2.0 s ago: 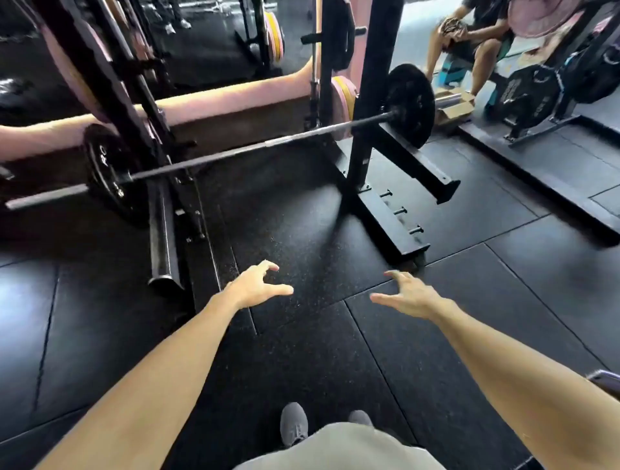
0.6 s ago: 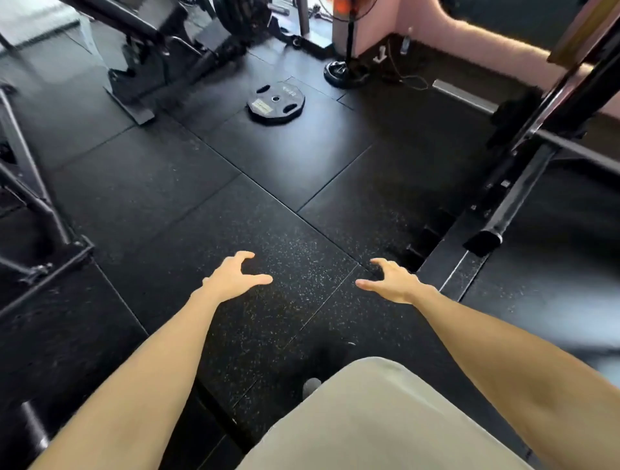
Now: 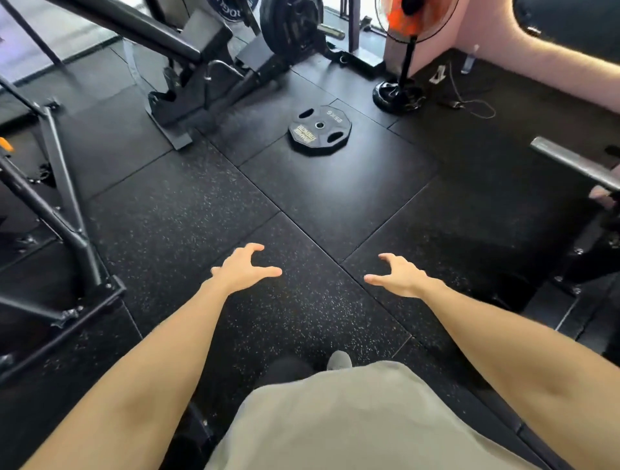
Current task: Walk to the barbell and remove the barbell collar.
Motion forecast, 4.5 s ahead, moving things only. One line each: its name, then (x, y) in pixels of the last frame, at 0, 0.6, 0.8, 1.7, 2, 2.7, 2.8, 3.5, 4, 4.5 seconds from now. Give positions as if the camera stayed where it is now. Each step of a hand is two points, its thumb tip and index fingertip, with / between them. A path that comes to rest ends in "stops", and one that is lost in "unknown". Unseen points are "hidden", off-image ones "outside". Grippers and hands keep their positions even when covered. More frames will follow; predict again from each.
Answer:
left hand: (280, 268)/(263, 247) (265, 118)/(260, 115) (277, 85)/(273, 85) outside/(355, 1) outside (466, 24)/(487, 37) (475, 22)/(496, 37) outside outside outside
right hand: (365, 276)/(381, 256) (327, 141)/(345, 140) (336, 111)/(354, 112) (384, 21)/(402, 28) (417, 18)/(435, 32) (435, 57)/(440, 81) (437, 58)/(442, 81) outside outside outside

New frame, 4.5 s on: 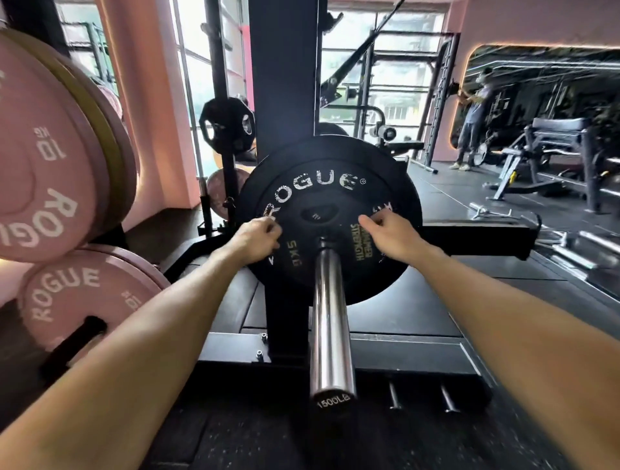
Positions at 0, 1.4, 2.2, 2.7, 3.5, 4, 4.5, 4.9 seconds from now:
black barbell collar: (327, 243) (325, 243) (331, 245) (336, 276) (386, 463) (492, 255) (479, 200) (461, 216)
left hand: (281, 229)/(283, 238) (313, 230)/(325, 249) (314, 235)/(314, 247) (315, 262)/(314, 277) (357, 409)/(362, 408) (472, 226)/(456, 237) (460, 204)/(454, 200) (447, 222)/(439, 217)
right hand: (358, 217)/(364, 232) (314, 226)/(334, 233) (353, 233)/(350, 260) (361, 264)/(358, 295) (456, 419)/outside (539, 243)/(541, 260) (504, 207)/(498, 199) (478, 225)/(475, 226)

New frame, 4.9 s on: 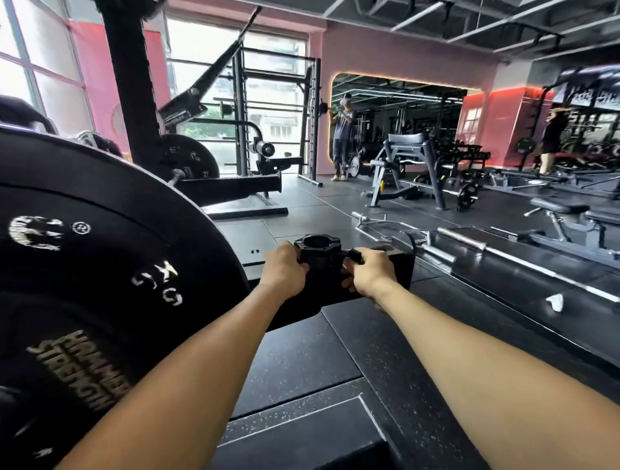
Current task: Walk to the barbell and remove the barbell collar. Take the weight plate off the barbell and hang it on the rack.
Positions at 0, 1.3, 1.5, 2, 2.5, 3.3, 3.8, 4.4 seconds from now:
black 5 kg Hammer Strength plate: (44, 388) (44, 388) (44, 388) (44, 388) (22, 381) outside hidden hidden
left hand: (303, 264)/(294, 256) (259, 370)/(236, 327) (122, 405)/(93, 358) outside outside outside unknown
right hand: (345, 262)/(342, 262) (331, 359)/(348, 328) (241, 401)/(274, 343) (17, 380)/(118, 299) (91, 405)/(150, 304) (67, 385)/(84, 337) unknown

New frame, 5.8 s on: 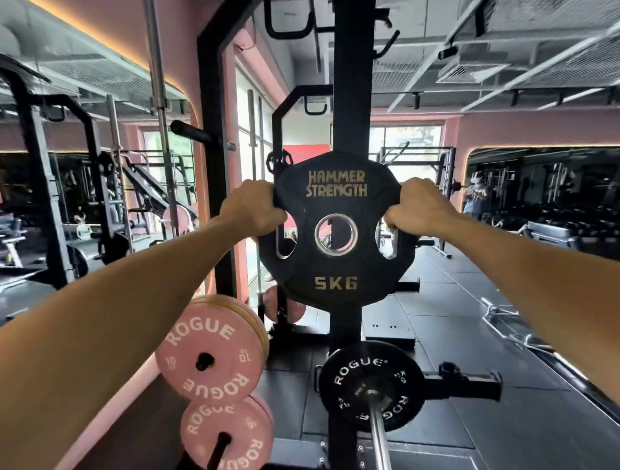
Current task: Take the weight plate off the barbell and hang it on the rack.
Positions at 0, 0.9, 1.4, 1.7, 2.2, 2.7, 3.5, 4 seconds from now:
black 5 kg Hammer Strength plate: (336, 233) (180, 205) (155, 178) (161, 148) (176, 128) (199, 136) (209, 141) (205, 139)
left hand: (277, 214)/(269, 218) (147, 193)/(143, 192) (130, 169)/(125, 167) (137, 138)/(131, 137) (154, 121)/(147, 117) (176, 126)/(174, 117) (187, 131)/(183, 126) (185, 182)/(185, 174)
right hand: (396, 223)/(406, 218) (221, 201)/(224, 200) (192, 175)/(195, 174) (196, 144)/(200, 144) (206, 126)/(211, 125) (222, 132)/(226, 131) (231, 134)/(235, 131) (217, 178)/(231, 170)

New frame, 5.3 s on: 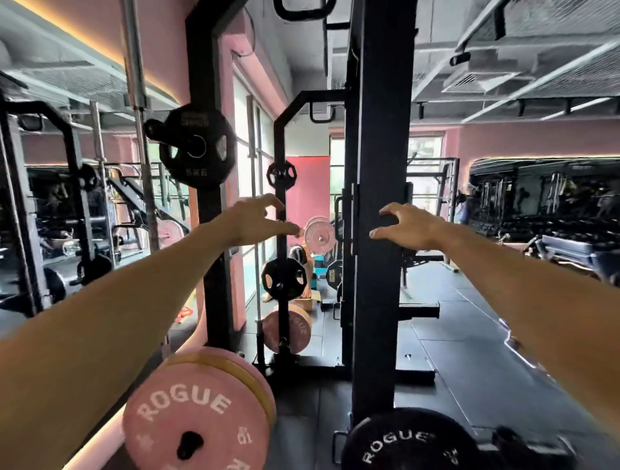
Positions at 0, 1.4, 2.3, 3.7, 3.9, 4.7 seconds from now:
left hand: (304, 230)/(289, 210) (457, 399)/(432, 375) outside outside/(389, 457) outside/(390, 465) outside
right hand: (373, 233)/(384, 212) (526, 393)/(520, 365) outside outside outside outside

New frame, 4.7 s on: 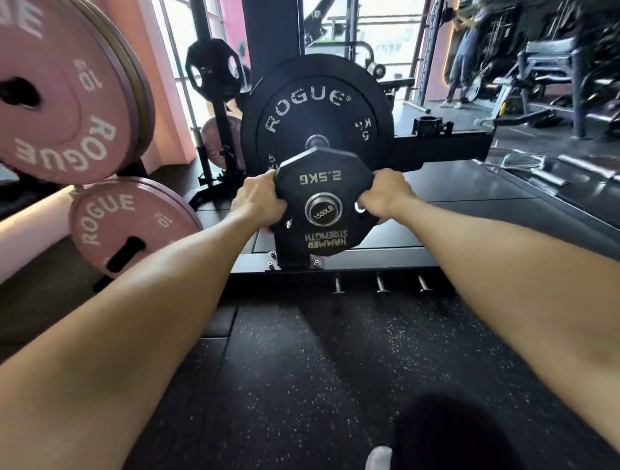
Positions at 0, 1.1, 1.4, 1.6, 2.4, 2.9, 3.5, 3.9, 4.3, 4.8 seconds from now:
black 2.5 kg Hammer Strength plate: (324, 204) outside hidden hidden hidden outside hidden outside outside outside
left hand: (277, 202)/(282, 187) outside unknown
right hand: (367, 199)/(363, 199) outside unknown

